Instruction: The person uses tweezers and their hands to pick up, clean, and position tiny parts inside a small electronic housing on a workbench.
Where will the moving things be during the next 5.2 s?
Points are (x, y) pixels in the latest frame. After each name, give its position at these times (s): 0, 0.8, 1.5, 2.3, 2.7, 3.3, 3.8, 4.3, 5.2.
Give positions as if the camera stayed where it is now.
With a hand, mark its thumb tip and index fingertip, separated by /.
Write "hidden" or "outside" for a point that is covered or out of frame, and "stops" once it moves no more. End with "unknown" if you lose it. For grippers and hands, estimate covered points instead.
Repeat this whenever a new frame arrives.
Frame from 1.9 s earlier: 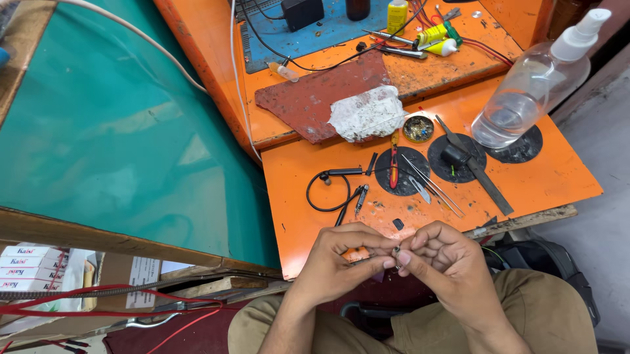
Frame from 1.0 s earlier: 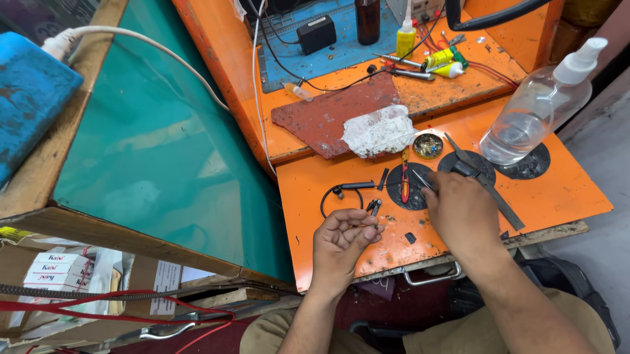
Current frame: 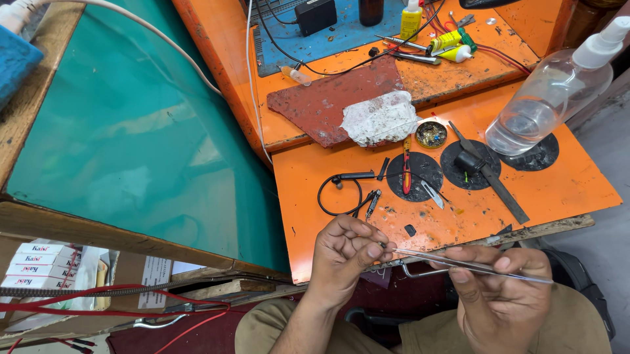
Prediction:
metal tweezers: (472, 266) (471, 272) (469, 273) (457, 267) (414, 257) (417, 263) (417, 265) (419, 270) (427, 280)
tiny black electronic housing: (383, 245) (387, 251) (387, 255) (386, 260) (359, 228) (369, 224) (370, 228) (366, 232) (382, 248)
left hand: (376, 247)/(367, 233) (381, 252)/(369, 240) (380, 258)/(367, 245) (382, 264)/(368, 261) (354, 229)/(344, 220) (361, 226)/(370, 225) (362, 229)/(372, 226) (360, 234)/(367, 232) (373, 247)/(378, 247)
right hand: (460, 269)/(499, 259) (460, 272)/(494, 265) (460, 274)/(493, 266) (449, 270)/(468, 261) (403, 263)/(404, 247) (405, 260)/(403, 248) (409, 264)/(408, 255) (414, 275)/(412, 261) (412, 278)/(421, 267)

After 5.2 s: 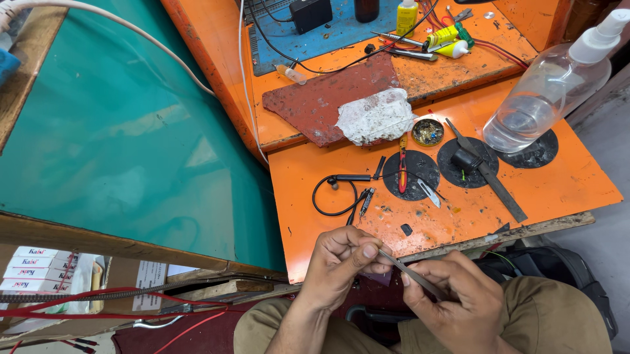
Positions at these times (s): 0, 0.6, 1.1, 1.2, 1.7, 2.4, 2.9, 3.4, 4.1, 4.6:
metal tweezers: (421, 280) (415, 280) (412, 277) (411, 282) (423, 281) (416, 274) (408, 270) (403, 263) (374, 270) (356, 267)
tiny black electronic housing: (377, 248) (377, 249) (385, 259) (384, 262) (383, 247) (381, 246) (392, 253) (397, 259) (409, 269) (398, 273)
left hand: (369, 246)/(373, 246) (369, 247)/(370, 252) (377, 250)/(376, 258) (378, 255)/(373, 262) (374, 256)/(376, 242) (375, 246)/(379, 254) (365, 260)/(386, 248) (386, 255)/(394, 255) (393, 277)/(386, 267) (385, 278)/(348, 270)
right hand: (408, 278)/(417, 266) (400, 278)/(411, 272) (412, 271)/(404, 273) (410, 268)/(400, 277) (411, 274)/(425, 266) (409, 275)/(414, 269) (424, 264)/(405, 271) (409, 275)/(425, 247) (427, 281)/(424, 268) (409, 285)/(410, 275)

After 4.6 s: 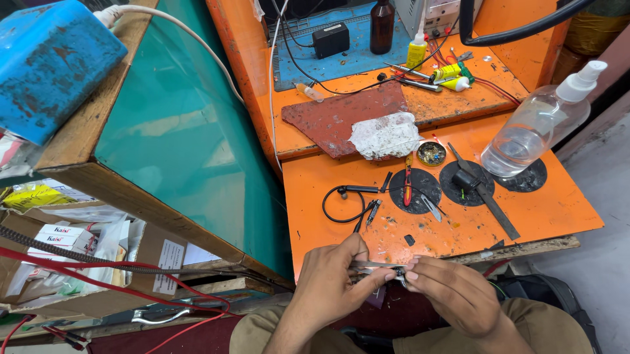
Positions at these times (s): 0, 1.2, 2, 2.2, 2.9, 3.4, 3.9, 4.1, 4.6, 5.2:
metal tweezers: (364, 265) (355, 276) (356, 279) (359, 287) (354, 276) (362, 291) (360, 279) (353, 273) (360, 277) (360, 272)
tiny black electronic housing: (403, 272) (390, 284) (384, 270) (389, 282) (389, 275) (388, 279) (391, 276) stops
left hand: (391, 276)/(356, 267) (379, 281)/(350, 275) (382, 278)/(353, 274) (383, 283)/(352, 282) (380, 281)/(350, 275) (377, 281)/(356, 285) (381, 281)/(353, 277) (379, 275)/(350, 271) (386, 281)/(358, 275) (384, 274)/(357, 270)
right hand: (412, 285)/(414, 273) (401, 285)/(397, 287) (389, 276)/(390, 269) (394, 283)/(391, 277) (403, 291)/(400, 272) (393, 282)/(385, 286) (396, 282)/(389, 294) (395, 286)/(397, 269) (391, 279)/(397, 274) (398, 276)/(401, 275)

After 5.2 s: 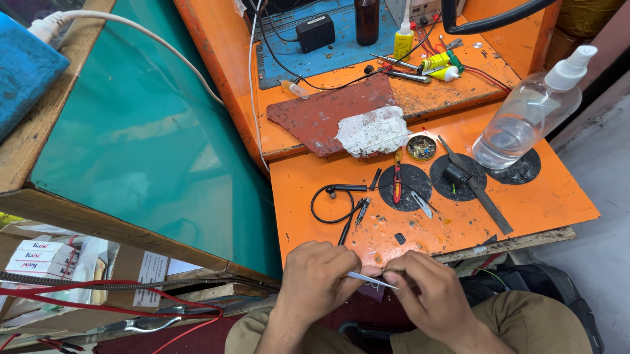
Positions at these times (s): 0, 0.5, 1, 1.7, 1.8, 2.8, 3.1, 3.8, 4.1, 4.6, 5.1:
metal tweezers: (350, 274) (362, 286) (352, 276) (352, 279) (354, 280) (349, 276) (353, 279) (351, 277) (347, 277) (351, 279) (342, 267)
tiny black electronic housing: (384, 272) (388, 271) (384, 270) (386, 271) (387, 270) (382, 273) (384, 270) (383, 271) (381, 272) (386, 272) (400, 260)
left hand: (375, 276)/(347, 273) (373, 284)/(353, 279) (376, 278)/(348, 275) (374, 280)/(349, 275) (370, 281)/(348, 276) (375, 279)/(342, 276) (373, 283)/(349, 274) (375, 277)/(343, 275) (373, 278)/(338, 277) (377, 279)/(342, 279) (368, 262)/(335, 266)
right hand: (391, 277)/(394, 274) (393, 268)/(404, 295) (389, 274)/(394, 276) (389, 275)/(394, 281) (390, 269)/(393, 288) (387, 279)/(395, 275) (394, 266)/(398, 293) (392, 273)/(389, 295) (384, 281)/(390, 270) (400, 272)/(401, 299) (408, 266)/(397, 252)

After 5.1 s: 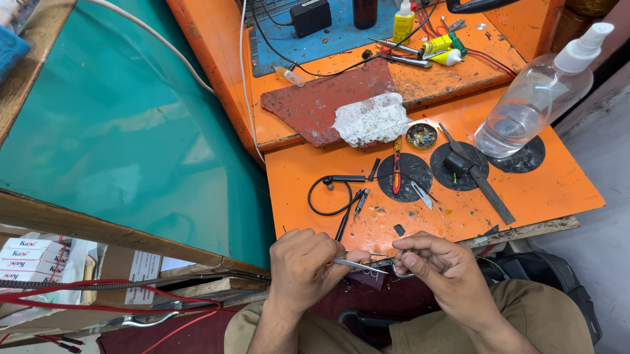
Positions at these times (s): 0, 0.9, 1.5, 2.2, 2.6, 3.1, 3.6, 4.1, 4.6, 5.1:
metal tweezers: (340, 262) (346, 265) (347, 264) (351, 251) (378, 258) (413, 264) stops
tiny black electronic housing: (401, 253) (394, 259) (392, 259) (393, 259) (398, 261) (389, 265) (365, 238) (368, 237) (370, 239) (371, 242)
left hand: (367, 257)/(333, 261) (373, 262)/(340, 264) (372, 260)/(339, 264) (381, 273)/(368, 238) (390, 273)/(393, 254) (395, 275)/(399, 267) (353, 236)/(368, 232) (360, 240)/(373, 232) (362, 243)/(374, 234) (364, 246)/(376, 238)
right hand: (408, 258)/(397, 244) (401, 268)/(400, 253) (402, 269)/(401, 257) (404, 266)/(400, 253) (404, 264)/(406, 254) (411, 271)/(406, 256) (404, 269)/(397, 246) (403, 264)/(402, 248) (404, 266)/(403, 248) (407, 270)/(404, 252)

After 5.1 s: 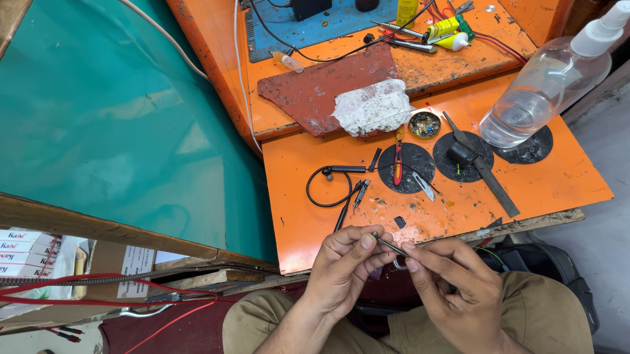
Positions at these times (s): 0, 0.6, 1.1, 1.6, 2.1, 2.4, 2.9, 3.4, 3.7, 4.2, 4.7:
metal tweezers: (415, 261) (417, 268) (417, 267) (417, 276) (410, 267) (410, 286) (412, 272) (414, 295) (416, 279) (413, 292) (412, 291)
tiny black electronic housing: (374, 235) (380, 246) (377, 248) (379, 259) (373, 244) (376, 261) (379, 255) (386, 264) (385, 256) (385, 262) (382, 256)
left hand: (367, 239)/(380, 231) (374, 250)/(385, 243) (371, 253)/(379, 247) (375, 264)/(377, 263) (368, 249)/(374, 248) (371, 266)/(373, 268) (373, 261)/(380, 258) (381, 272)/(384, 272) (380, 264)/(380, 264) (382, 269)/(386, 267) (379, 264)/(378, 263)
right hand: (412, 264)/(409, 246) (414, 273)/(410, 252) (414, 268)/(417, 262) (409, 281)/(403, 265) (398, 265)/(406, 257) (401, 283)/(404, 278) (403, 276)/(411, 264) (414, 280)/(403, 298) (404, 272)/(416, 268) (412, 273)/(407, 292) (410, 270)/(410, 299)

